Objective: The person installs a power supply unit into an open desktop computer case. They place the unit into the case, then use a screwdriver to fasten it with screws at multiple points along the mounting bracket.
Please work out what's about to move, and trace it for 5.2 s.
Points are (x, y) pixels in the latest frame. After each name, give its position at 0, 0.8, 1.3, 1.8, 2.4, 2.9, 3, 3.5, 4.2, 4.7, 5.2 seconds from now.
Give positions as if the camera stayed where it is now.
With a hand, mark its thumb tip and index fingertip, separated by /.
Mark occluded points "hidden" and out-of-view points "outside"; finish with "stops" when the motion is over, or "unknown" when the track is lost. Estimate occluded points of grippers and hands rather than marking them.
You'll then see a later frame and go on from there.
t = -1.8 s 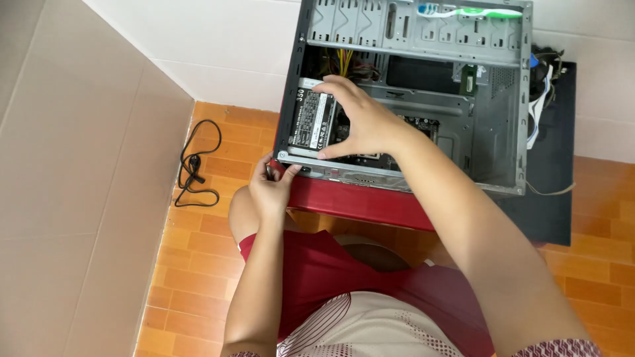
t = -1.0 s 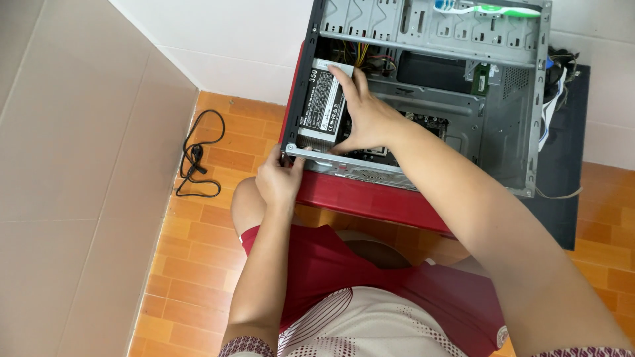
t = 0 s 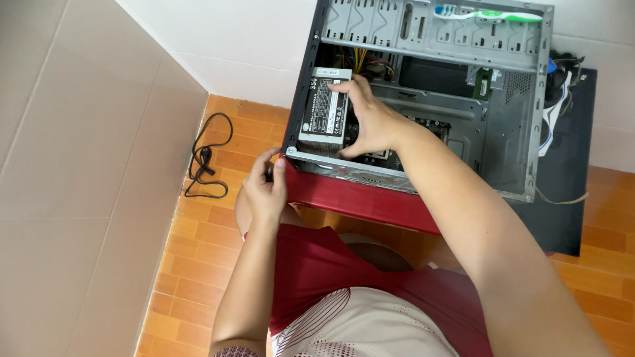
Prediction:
gray power supply unit: (325, 109) (329, 113) (346, 116) (361, 118) (370, 116) (361, 101) (357, 99) (384, 105) (414, 108) (420, 105) (421, 113)
black-handled screwdriver: (269, 174) (242, 151) (260, 148) (274, 166) (273, 130) (273, 100) (263, 92) hidden hidden (330, 131) hidden
left hand: (280, 160)/(280, 151) (319, 148)/(319, 135) (346, 155)/(342, 139) (363, 151)/(331, 114) (389, 143)/(331, 73) (379, 103)/(318, 41) (380, 88)/(315, 45) (375, 72)/(338, 61) (390, 99)/(362, 87) (394, 89)/(375, 89) (389, 98)/(375, 114)
right hand: (340, 161)/(333, 94) (334, 163)/(332, 89) (353, 95)/(354, 88) (364, 98)/(371, 87) (387, 73)/(361, 95) (392, 65)/(373, 68) (400, 60)/(376, 65) (427, 80)/(426, 96) (428, 83)/(419, 106) (426, 83)/(455, 87) (428, 89)/(439, 82)

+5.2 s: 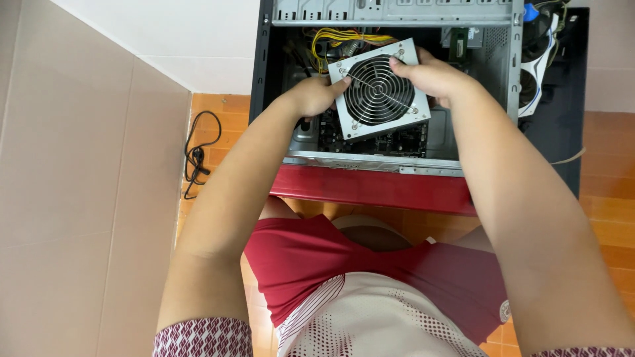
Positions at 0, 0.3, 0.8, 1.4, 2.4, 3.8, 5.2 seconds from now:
black-handled screwdriver: hidden hidden hidden (368, 71) (345, 104) (338, 112) (332, 113)
left hand: (351, 77)/(343, 95) (341, 73)/(326, 82) (316, 39)/(335, 50) (342, 67)/(356, 57) (358, 133)/(358, 118) (349, 146)/(331, 126) (341, 139)/(330, 125)
right hand: (389, 61)/(405, 50) (389, 59)/(410, 47) (400, 58)/(413, 47) (387, 46)/(364, 53) (341, 116)/(337, 91) (334, 110)/(323, 101) (333, 99)/(316, 101)

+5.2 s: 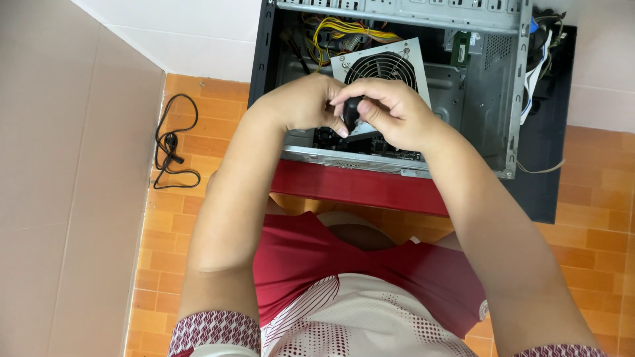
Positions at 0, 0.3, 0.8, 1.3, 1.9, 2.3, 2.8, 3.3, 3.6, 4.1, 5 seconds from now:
black-handled screwdriver: (351, 112) (357, 108) (357, 114) (359, 113) (357, 117) (357, 114) (359, 111) (358, 114) (360, 111) (365, 112) (397, 89)
left hand: (348, 139)/(337, 123) (349, 148)/(338, 124) (349, 145)/(345, 127) (342, 137)/(341, 128) (344, 139)/(340, 128) (342, 137)/(339, 130) (350, 142)/(338, 130) (348, 127)/(340, 118) (348, 134)/(342, 124) (353, 132)/(345, 126) (356, 128)/(353, 116)
right hand: (354, 97)/(334, 97) (347, 114)/(342, 92) (351, 116)/(344, 97) (346, 123)/(347, 102) (349, 120)/(344, 104) (351, 117)/(344, 100) (347, 119)/(345, 101) (343, 125)/(355, 101) (361, 114)/(351, 98) (359, 118)/(361, 98) (377, 96)/(393, 69)

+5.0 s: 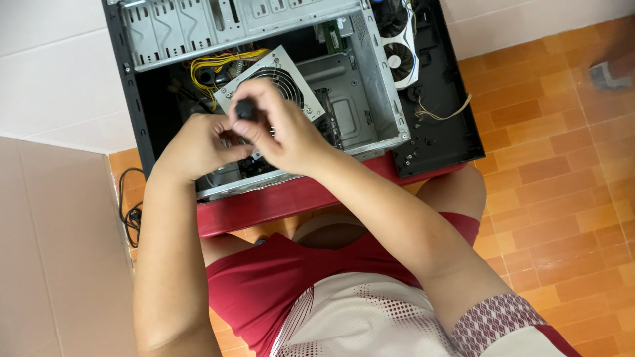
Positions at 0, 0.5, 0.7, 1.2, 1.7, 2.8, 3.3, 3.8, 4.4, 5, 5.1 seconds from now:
black-handled screwdriver: (246, 112) (279, 88) (270, 100) (268, 121) (269, 127) (384, 141) (463, 145) (437, 149) (375, 85) (242, 86) (248, 88)
small metal screw: hidden (242, 122) (235, 123) (224, 125) (222, 127) hidden hidden hidden hidden hidden hidden
left hand: (251, 152)/(245, 142) (242, 126)/(235, 124) (240, 128)/(229, 124) (227, 129)/(211, 107) (222, 129)/(208, 97) (245, 141)/(243, 109) (253, 148)/(253, 123) (248, 150)/(255, 149) (234, 127)/(236, 120) (218, 108)/(223, 97) (225, 108)/(229, 98)
right hand: (231, 125)/(231, 97) (274, 85)/(277, 68) (246, 96)/(251, 91) (232, 121)/(232, 117) (231, 126)/(229, 119) (356, 136)/(363, 129) (432, 138)/(435, 136) (417, 147)/(419, 147) (377, 44)/(378, 42) (227, 98)/(225, 97) (237, 96)/(233, 94)

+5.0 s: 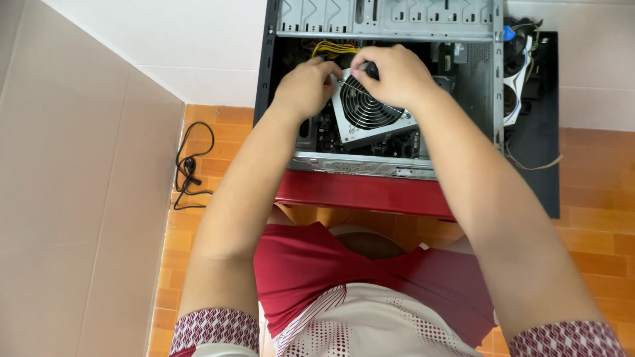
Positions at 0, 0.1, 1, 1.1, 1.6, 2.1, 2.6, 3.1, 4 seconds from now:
black-handled screwdriver: (371, 71) (372, 76) (364, 77) (363, 77) (365, 74) (366, 73) (370, 73) (387, 54) (388, 62)
left hand: (332, 86)/(339, 78) (338, 88)/(343, 81) (342, 78)/(340, 78) (340, 77)/(339, 80) (343, 79)/(344, 78) (343, 77)/(346, 66) (347, 109)/(357, 109) (343, 135)/(349, 139) (347, 130)/(350, 128)
right hand: (355, 77)/(352, 76) (360, 79)/(356, 77) (355, 79)/(353, 72) (355, 79)/(355, 72) (355, 80)/(356, 73) (355, 80)/(355, 74) (356, 77)/(358, 70) (372, 50)/(368, 43) (366, 58)/(363, 56)

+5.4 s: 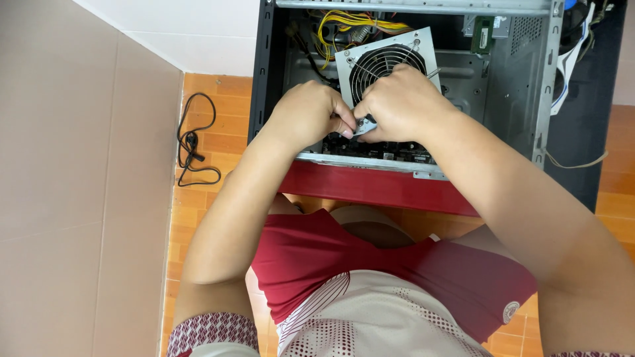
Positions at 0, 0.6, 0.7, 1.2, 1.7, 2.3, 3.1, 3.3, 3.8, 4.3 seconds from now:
black-handled screwdriver: hidden hidden hidden hidden hidden hidden (393, 65) (372, 98) (369, 107) (366, 107)
left hand: (347, 130)/(354, 133) (351, 132)/(354, 134) (352, 133)/(351, 131) (347, 133)/(354, 135) (351, 135)/(359, 129) (342, 125)/(343, 135) (352, 138)/(347, 125) (350, 140)/(345, 127) (350, 139)/(336, 127) (348, 139)/(336, 127)
right hand: (359, 141)/(361, 126) (358, 141)/(365, 126) (359, 142)/(364, 125) (360, 142)/(366, 125) (360, 141)/(362, 125) (360, 147)/(354, 124) (376, 70)/(364, 77) (360, 102)/(351, 107) (347, 106)/(351, 121) (343, 108)/(350, 120)

